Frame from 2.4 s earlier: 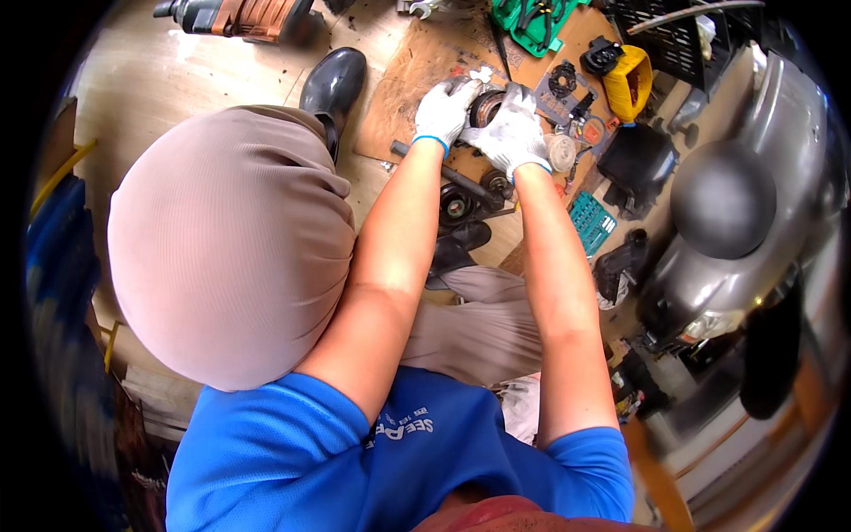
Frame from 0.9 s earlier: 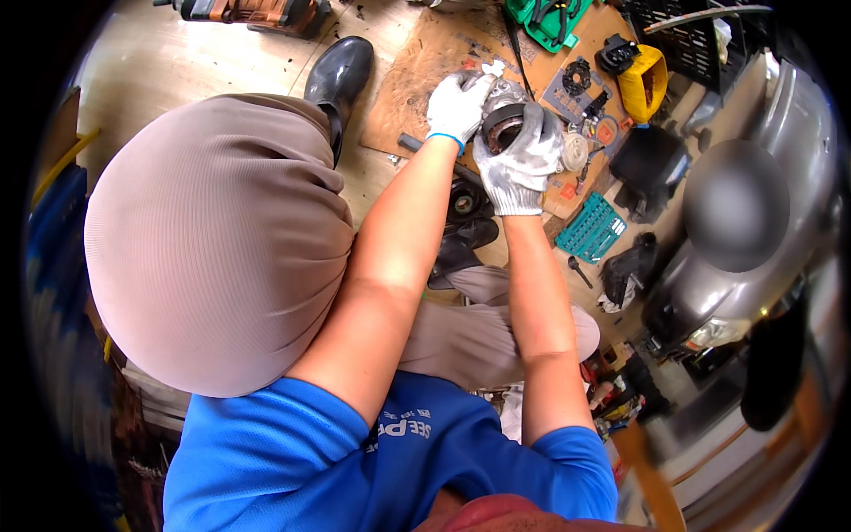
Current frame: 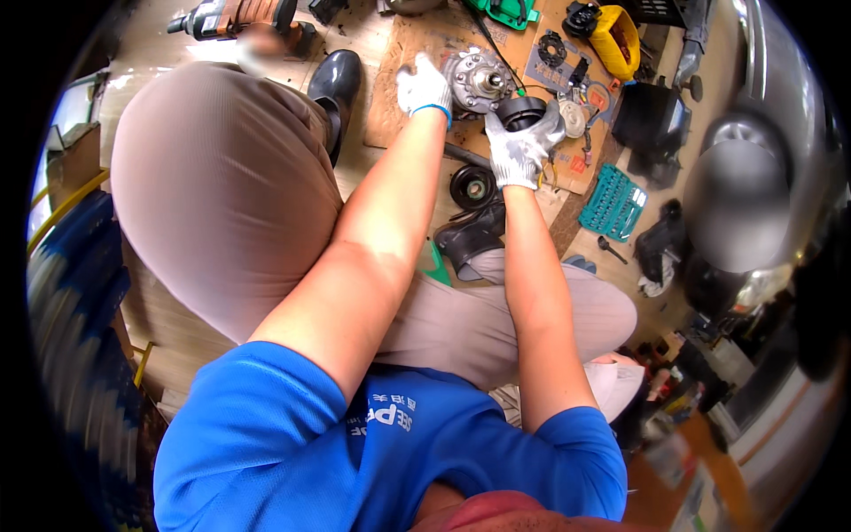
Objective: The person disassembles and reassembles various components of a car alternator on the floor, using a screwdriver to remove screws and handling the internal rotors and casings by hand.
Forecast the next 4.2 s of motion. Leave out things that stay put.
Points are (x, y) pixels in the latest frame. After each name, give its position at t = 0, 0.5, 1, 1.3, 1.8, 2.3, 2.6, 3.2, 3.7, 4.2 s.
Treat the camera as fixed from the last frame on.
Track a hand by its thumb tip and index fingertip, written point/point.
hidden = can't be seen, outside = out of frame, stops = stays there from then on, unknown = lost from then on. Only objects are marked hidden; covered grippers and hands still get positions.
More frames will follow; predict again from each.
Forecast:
black ring-shaped clutch coil: (521, 113) (497, 125) (477, 142) (477, 141) (476, 144) (469, 139) (466, 132) (457, 124) (457, 131) (453, 121)
left hand: (422, 56)/(407, 74) (479, 102)/(497, 112) (467, 114)/(480, 112) (443, 102)/(472, 111) (450, 105)/(480, 119) (469, 94)/(472, 115) (452, 86)/(499, 124) (456, 94)/(482, 113) (455, 108)/(467, 111) (456, 99)/(485, 122)
right hand: (488, 115)/(552, 103) (482, 136)/(530, 121) (496, 151)/(491, 146) (485, 155)/(484, 148) (494, 157)/(488, 150) (500, 154)/(491, 147) (513, 148)/(516, 137) (495, 160)/(512, 136) (467, 165)/(459, 161) (505, 155)/(502, 144)

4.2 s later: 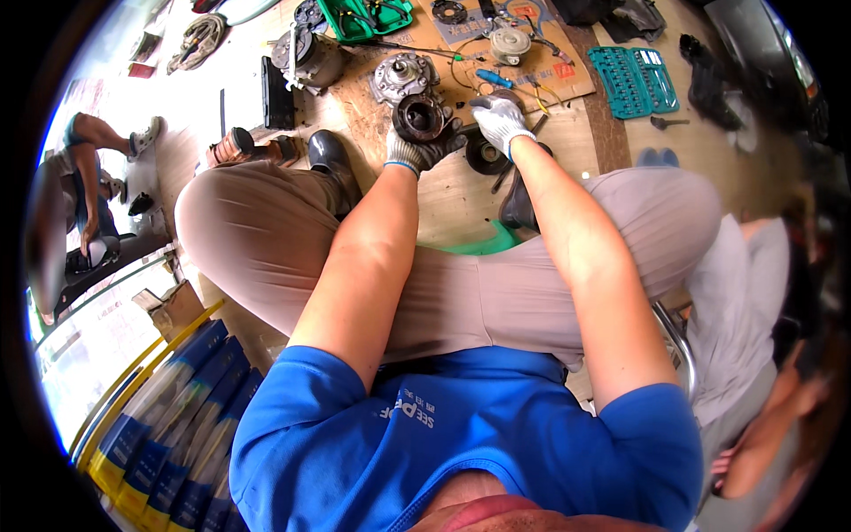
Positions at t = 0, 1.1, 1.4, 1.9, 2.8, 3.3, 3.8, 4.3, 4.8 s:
black ring-shaped clutch coil: (419, 118) (422, 119) (424, 120) (425, 124) (413, 123) (414, 121) (417, 123) (427, 125) (439, 133)
left hand: (406, 103)/(441, 99) (413, 103)/(442, 101) (417, 104)/(442, 102) (391, 113)/(432, 105) (371, 121)/(409, 105) (372, 121)/(411, 106) (377, 118)/(414, 104) (402, 113)/(422, 106) (435, 118)/(439, 114)
right hand: (473, 108)/(470, 103) (464, 116)/(464, 112) (470, 121)/(471, 115) (467, 126)/(468, 119) (473, 134)/(475, 129) (469, 137)/(472, 132) (468, 138)/(471, 132) (444, 119)/(442, 116) (439, 119)/(438, 123)

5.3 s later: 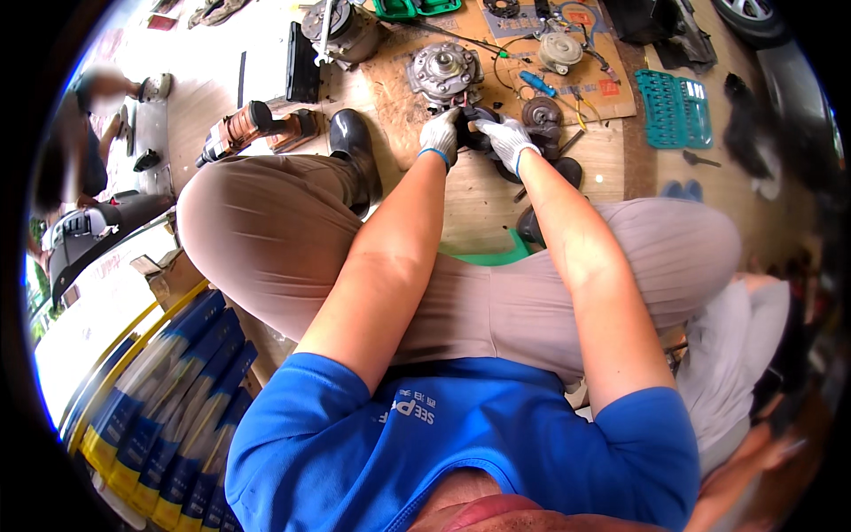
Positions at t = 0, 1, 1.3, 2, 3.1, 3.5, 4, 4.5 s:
left hand: (454, 105)/(460, 110) (475, 117)/(480, 134) (475, 105)/(501, 118) (446, 119)/(450, 136) outside outside outside outside
right hand: (474, 123)/(485, 119) (483, 124)/(483, 134) (477, 121)/(474, 126) (476, 155)/(482, 154) (500, 178)/(511, 186) (593, 96)/(602, 103) unknown

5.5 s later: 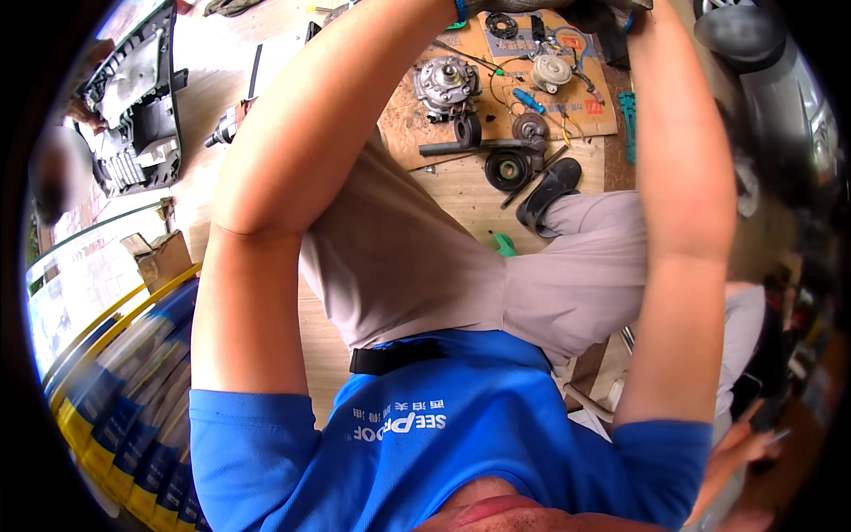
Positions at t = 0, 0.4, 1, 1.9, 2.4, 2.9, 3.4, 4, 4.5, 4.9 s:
left hand: outside/(642, 8) outside unknown
right hand: outside (640, 74)/(651, 69) (635, 41)/(620, 44) (511, 92)/(516, 86) (465, 67)/(475, 65) (467, 73)/(479, 68) (473, 65)/(483, 78) (467, 74)/(482, 69) (470, 69)/(485, 88) (468, 77)/(482, 68)

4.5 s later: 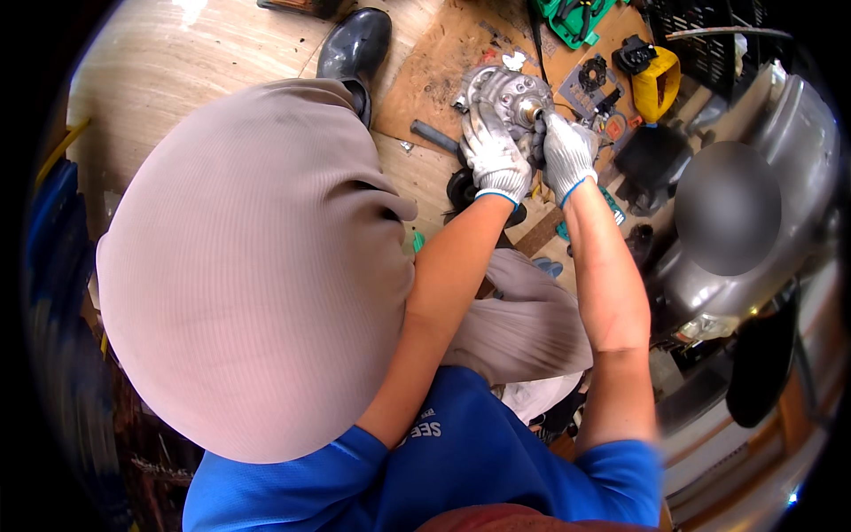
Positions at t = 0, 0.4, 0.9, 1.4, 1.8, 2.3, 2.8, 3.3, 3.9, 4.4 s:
right hand: (548, 110)/(535, 129) (543, 123)/(559, 125) (540, 115)/(552, 126) (546, 119)/(546, 134) (545, 123)/(560, 121) (542, 115)/(550, 126) (554, 130)/(568, 130) (550, 121)/(560, 122) (546, 113)/(539, 128) (545, 133)/(561, 132)

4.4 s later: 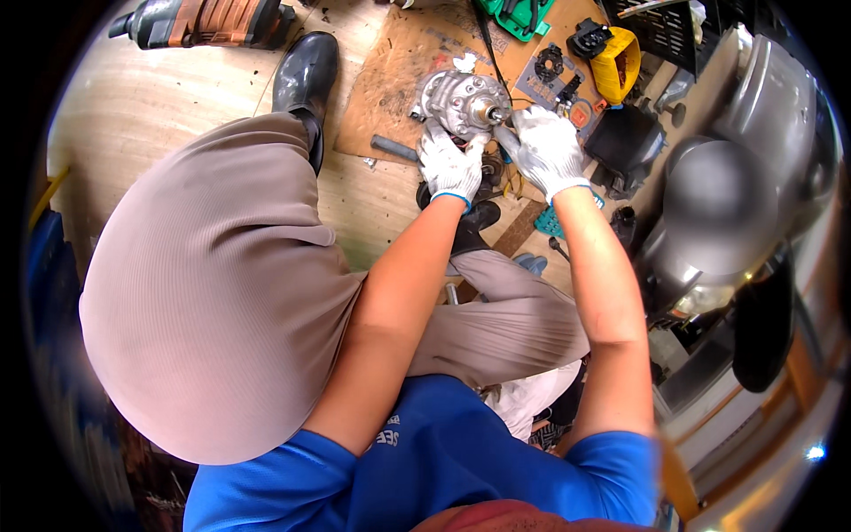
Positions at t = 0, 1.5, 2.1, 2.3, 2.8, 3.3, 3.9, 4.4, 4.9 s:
right hand: (501, 131)/(519, 126) (499, 122)/(514, 118) (498, 112)/(496, 126) (498, 130)/(497, 144) (502, 129)/(519, 128) (497, 116)/(511, 122) (493, 113)/(503, 124) (507, 120)/(516, 120) (497, 114)/(510, 128)

